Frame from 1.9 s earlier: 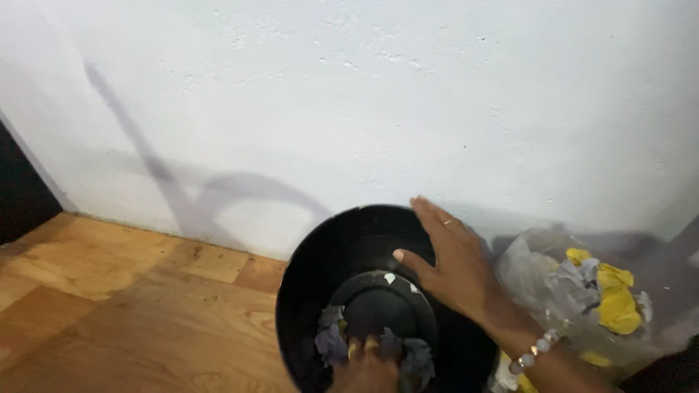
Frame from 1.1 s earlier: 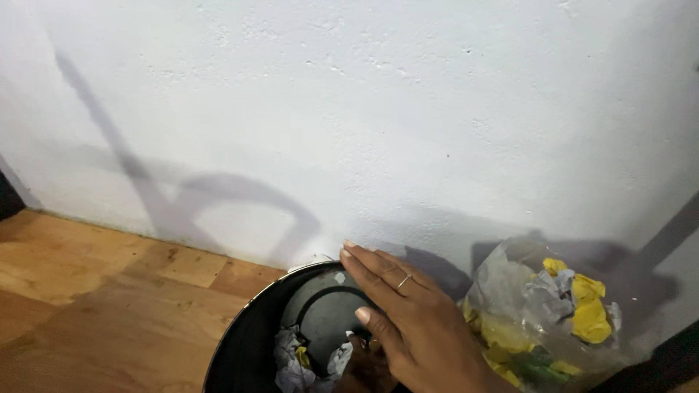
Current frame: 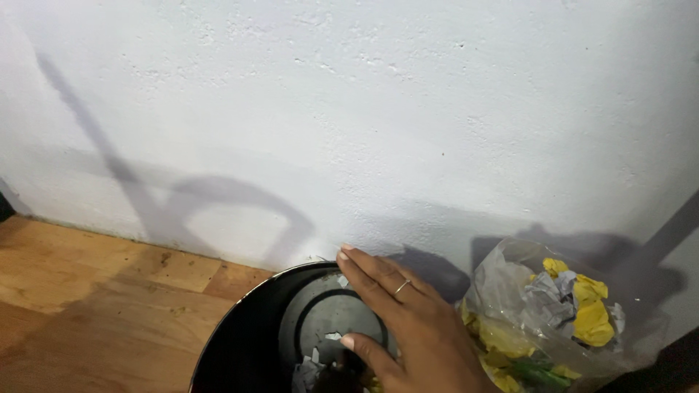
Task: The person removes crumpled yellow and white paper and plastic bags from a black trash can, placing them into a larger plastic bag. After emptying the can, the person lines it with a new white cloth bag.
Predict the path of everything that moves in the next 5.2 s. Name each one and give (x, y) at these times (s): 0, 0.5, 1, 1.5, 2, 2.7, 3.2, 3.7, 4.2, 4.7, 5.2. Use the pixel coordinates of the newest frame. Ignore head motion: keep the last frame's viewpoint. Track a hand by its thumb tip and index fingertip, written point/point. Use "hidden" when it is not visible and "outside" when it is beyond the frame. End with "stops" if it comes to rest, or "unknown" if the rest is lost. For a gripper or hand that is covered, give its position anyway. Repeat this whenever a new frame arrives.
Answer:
black trash can: (300, 338) (297, 337) (357, 314) (380, 313) (386, 320) (375, 308) stops
crumpled yellow and white paper: (333, 377) (352, 386) (378, 323) (370, 280) (369, 254) (596, 188) (619, 250) (596, 276) (572, 300) (569, 308) (566, 315)
left hand: outside/(363, 371) outside/(370, 384) (386, 332)/(382, 319) (377, 294)/(375, 268) (381, 264)/(374, 241) (607, 236)/(589, 177) (601, 292)/(591, 241) (561, 274)/(572, 255) (557, 297)/(543, 275) (539, 287)/(534, 287) (539, 280)/(533, 269)
right hand: (344, 341)/(341, 259) (338, 333)/(335, 252) (384, 253)/(381, 216) (414, 236)/(417, 219) (409, 215)/(412, 214) (599, 193)/(586, 194) (624, 250)/(629, 241) (595, 284)/(590, 263) (551, 302)/(559, 304) (538, 313)/(541, 290) (555, 322)/(541, 289)

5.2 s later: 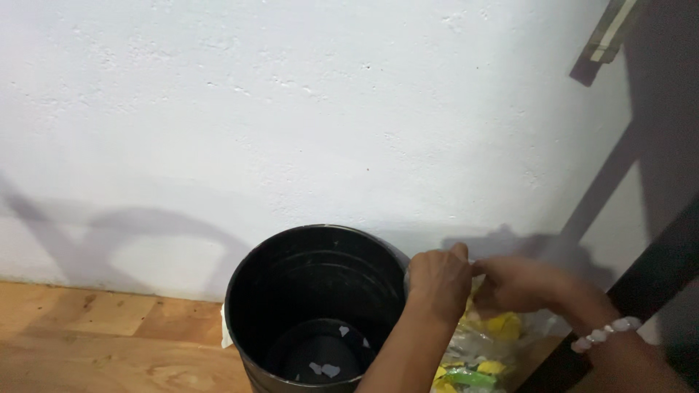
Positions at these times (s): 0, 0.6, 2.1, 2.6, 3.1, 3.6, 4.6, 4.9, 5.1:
black trash can: (317, 322) (317, 322) (301, 329) (254, 357) (240, 362) (243, 371) (272, 362) (280, 367) (275, 375)
crumpled yellow and white paper: (486, 306) (486, 297) (486, 284) stops
white paper scraps and wrappers: (325, 369) (325, 369) (325, 369) (318, 375) (263, 389) outside outside outside outside
left hand: (460, 276)/(455, 266) (422, 247)/(428, 242) outside/(292, 392) (290, 349)/(268, 304) (328, 377)/(317, 328) outside/(269, 358) outside/(325, 378) (329, 388)/(318, 350) (297, 373)/(282, 340)
right hand: (477, 313)/(465, 284) (478, 288)/(484, 280) (328, 283)/(339, 231) (329, 305)/(297, 279) (322, 330)/(272, 305) (307, 308)/(275, 279) (322, 282)/(302, 258) (322, 280)/(305, 255) (321, 284)/(299, 260)

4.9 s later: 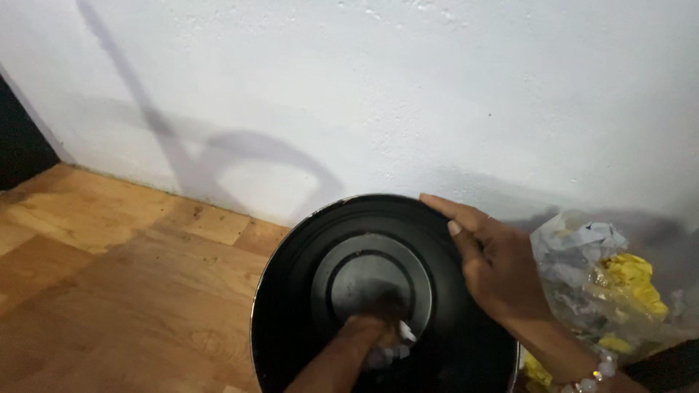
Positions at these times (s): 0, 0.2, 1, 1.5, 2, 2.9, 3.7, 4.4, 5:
black trash can: (380, 300) (378, 305) (369, 306) (376, 300) (405, 273) (422, 287) (415, 281) stops
white paper scraps and wrappers: (393, 345) (381, 351) (422, 339) (419, 351) (430, 292) (439, 205) (629, 178) outside (688, 266)
left hand: (402, 333)/(394, 297) (373, 312)/(361, 279) (426, 344)/(424, 330) (434, 361)/(428, 355) (447, 298)/(442, 294) (452, 199)/(449, 204) (634, 170)/(608, 169) outside/(648, 205) (642, 259)/(657, 242)
right hand: (447, 223)/(429, 195) (448, 227)/(425, 198) (436, 232)/(422, 205) (447, 224)/(429, 200) (476, 203)/(462, 175) (475, 219)/(462, 202) (656, 205)/(636, 154) outside/(693, 244) outside/(697, 246)

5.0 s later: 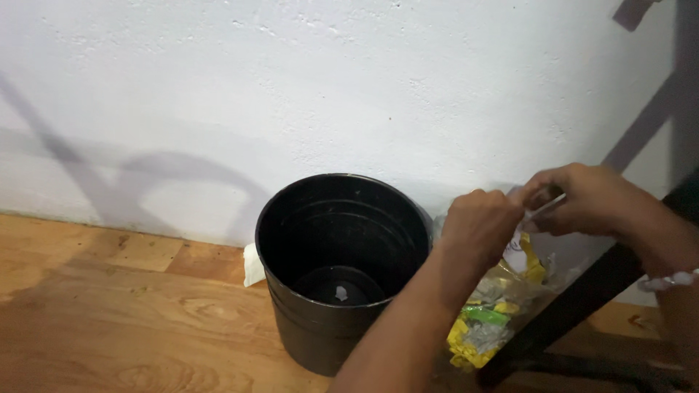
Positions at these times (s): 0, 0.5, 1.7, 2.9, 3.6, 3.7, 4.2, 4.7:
white paper scraps and wrappers: (524, 224) (521, 246) (448, 258) stops
white cloth bag: (252, 265) (252, 265) (252, 265) (239, 245) (272, 138) (283, 140) (316, 153) (310, 144)
left hand: (497, 225)/(505, 210) (493, 227)/(498, 215) (197, 198)/(203, 199) (209, 252)/(202, 238) (161, 139)/(180, 131) (184, 124)/(190, 114) (238, 149)/(222, 113) (200, 122)/(208, 95)
right hand: (535, 226)/(534, 209) (529, 252)/(513, 228) (183, 243)/(193, 178) (188, 284)/(226, 240) (235, 139)/(266, 120) (253, 137)/(271, 112) (311, 164)/(321, 103) (345, 175)/(384, 155)

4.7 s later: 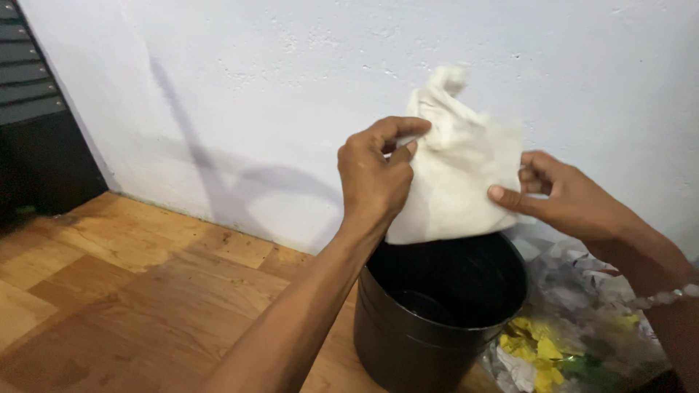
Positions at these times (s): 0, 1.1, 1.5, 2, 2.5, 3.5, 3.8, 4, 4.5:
white cloth bag: (457, 169) (482, 208) (496, 224) (464, 229) (460, 241) (463, 234) (468, 261) (463, 261) (471, 257)
left hand: (416, 146)/(427, 128) (430, 130)/(404, 123) (506, 206)/(461, 126) (360, 131)/(362, 140) (388, 151)/(386, 157) (426, 150)/(386, 79) (456, 212)/(479, 126) (427, 200)/(449, 137) (433, 173)/(491, 159)
right hand: (494, 198)/(522, 186) (562, 158)/(588, 143) (504, 162)/(559, 105) (558, 162)/(627, 128) (532, 182)/(563, 123) (473, 235)/(460, 157) (466, 226)/(456, 165) (471, 225)/(460, 188) (528, 262)/(504, 201)

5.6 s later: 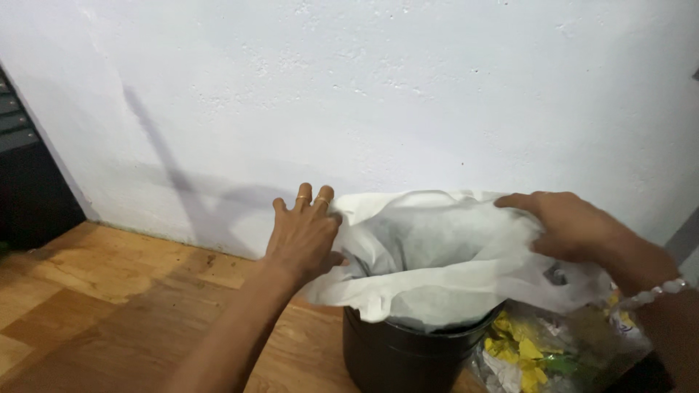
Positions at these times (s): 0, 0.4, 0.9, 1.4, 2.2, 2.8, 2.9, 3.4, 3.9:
white cloth bag: (431, 262) (442, 261) (436, 275) (425, 284) (405, 284) (384, 295) (383, 291) (381, 279) (379, 284)
left hand: (338, 268)/(331, 230) (427, 257)/(430, 248) (452, 381)/(477, 288) (389, 335)/(423, 261) (359, 287)/(342, 260) (320, 298)/(310, 256) (328, 284)/(315, 241) (326, 232)/(318, 219) (318, 233)/(312, 224)
right hand: (534, 253)/(501, 204) (483, 233)/(467, 180) (498, 253)/(503, 171) (519, 312)/(501, 207) (506, 293)/(460, 223) (475, 304)/(437, 215) (486, 297)/(444, 211) (481, 256)/(452, 201) (450, 252)/(442, 218)

